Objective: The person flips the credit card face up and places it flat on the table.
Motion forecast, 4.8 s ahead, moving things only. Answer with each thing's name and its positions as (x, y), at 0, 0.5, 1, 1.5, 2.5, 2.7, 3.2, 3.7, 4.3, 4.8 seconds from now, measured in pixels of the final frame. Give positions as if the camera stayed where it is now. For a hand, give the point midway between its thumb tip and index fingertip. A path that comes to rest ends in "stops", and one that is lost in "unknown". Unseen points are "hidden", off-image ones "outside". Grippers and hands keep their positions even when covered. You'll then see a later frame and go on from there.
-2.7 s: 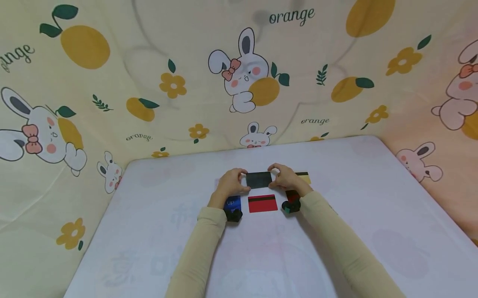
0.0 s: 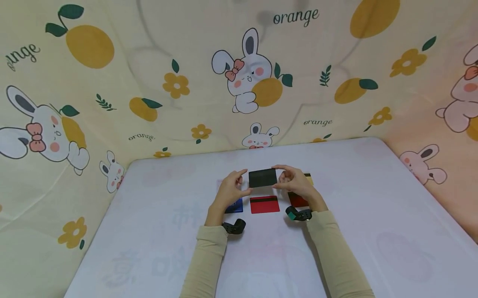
left hand: (255, 180) (260, 180) (265, 180) (266, 182) (266, 180) (265, 179) (265, 176) (266, 175) stops
right hand: (277, 177) (273, 177) (270, 180) (268, 182) (270, 178) (272, 178) (270, 178) (267, 180) (265, 184) (266, 184)

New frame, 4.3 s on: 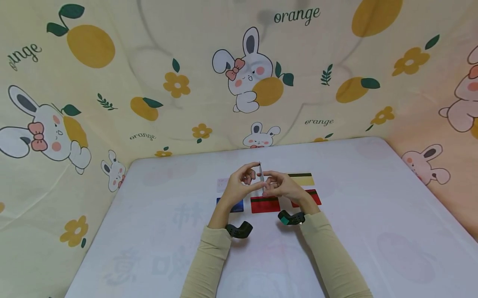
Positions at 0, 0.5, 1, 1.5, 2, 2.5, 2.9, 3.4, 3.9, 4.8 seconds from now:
left hand: (265, 174) (266, 171) (267, 169) (263, 170) (260, 173) (258, 179) (257, 182) (257, 183) stops
right hand: (265, 184) (266, 184) (268, 183) (272, 180) (277, 177) (279, 176) (278, 178) stops

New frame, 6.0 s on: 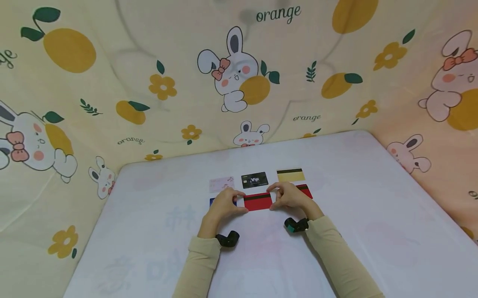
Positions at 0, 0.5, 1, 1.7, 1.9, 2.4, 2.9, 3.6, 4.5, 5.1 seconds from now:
left hand: (252, 203) (252, 203) (252, 203) (252, 199) (253, 200) (253, 198) (255, 196) (267, 193) stops

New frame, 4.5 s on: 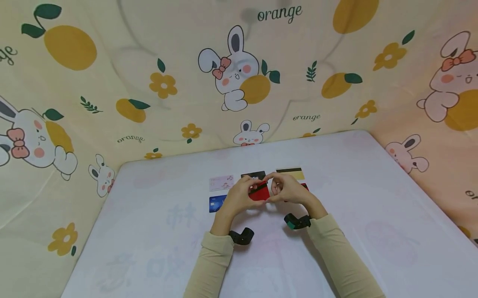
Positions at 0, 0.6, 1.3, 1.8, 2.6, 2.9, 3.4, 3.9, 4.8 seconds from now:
left hand: (268, 193) (268, 192) (265, 186) (265, 184) (264, 182) (263, 181) (262, 179) (262, 179) (258, 181)
right hand: (270, 192) (270, 190) (269, 189) (266, 191) (262, 193) (262, 195) (260, 195) (261, 194) (265, 192)

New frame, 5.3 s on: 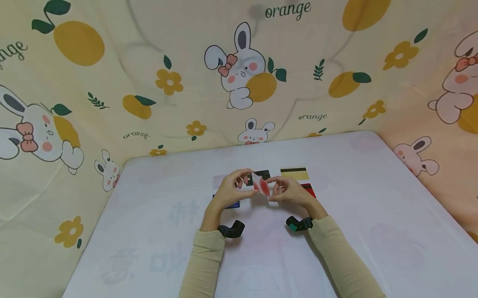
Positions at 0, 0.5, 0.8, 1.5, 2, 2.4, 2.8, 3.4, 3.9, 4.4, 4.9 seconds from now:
left hand: (260, 182) (257, 184) (257, 185) (256, 188) (256, 192) (255, 194) stops

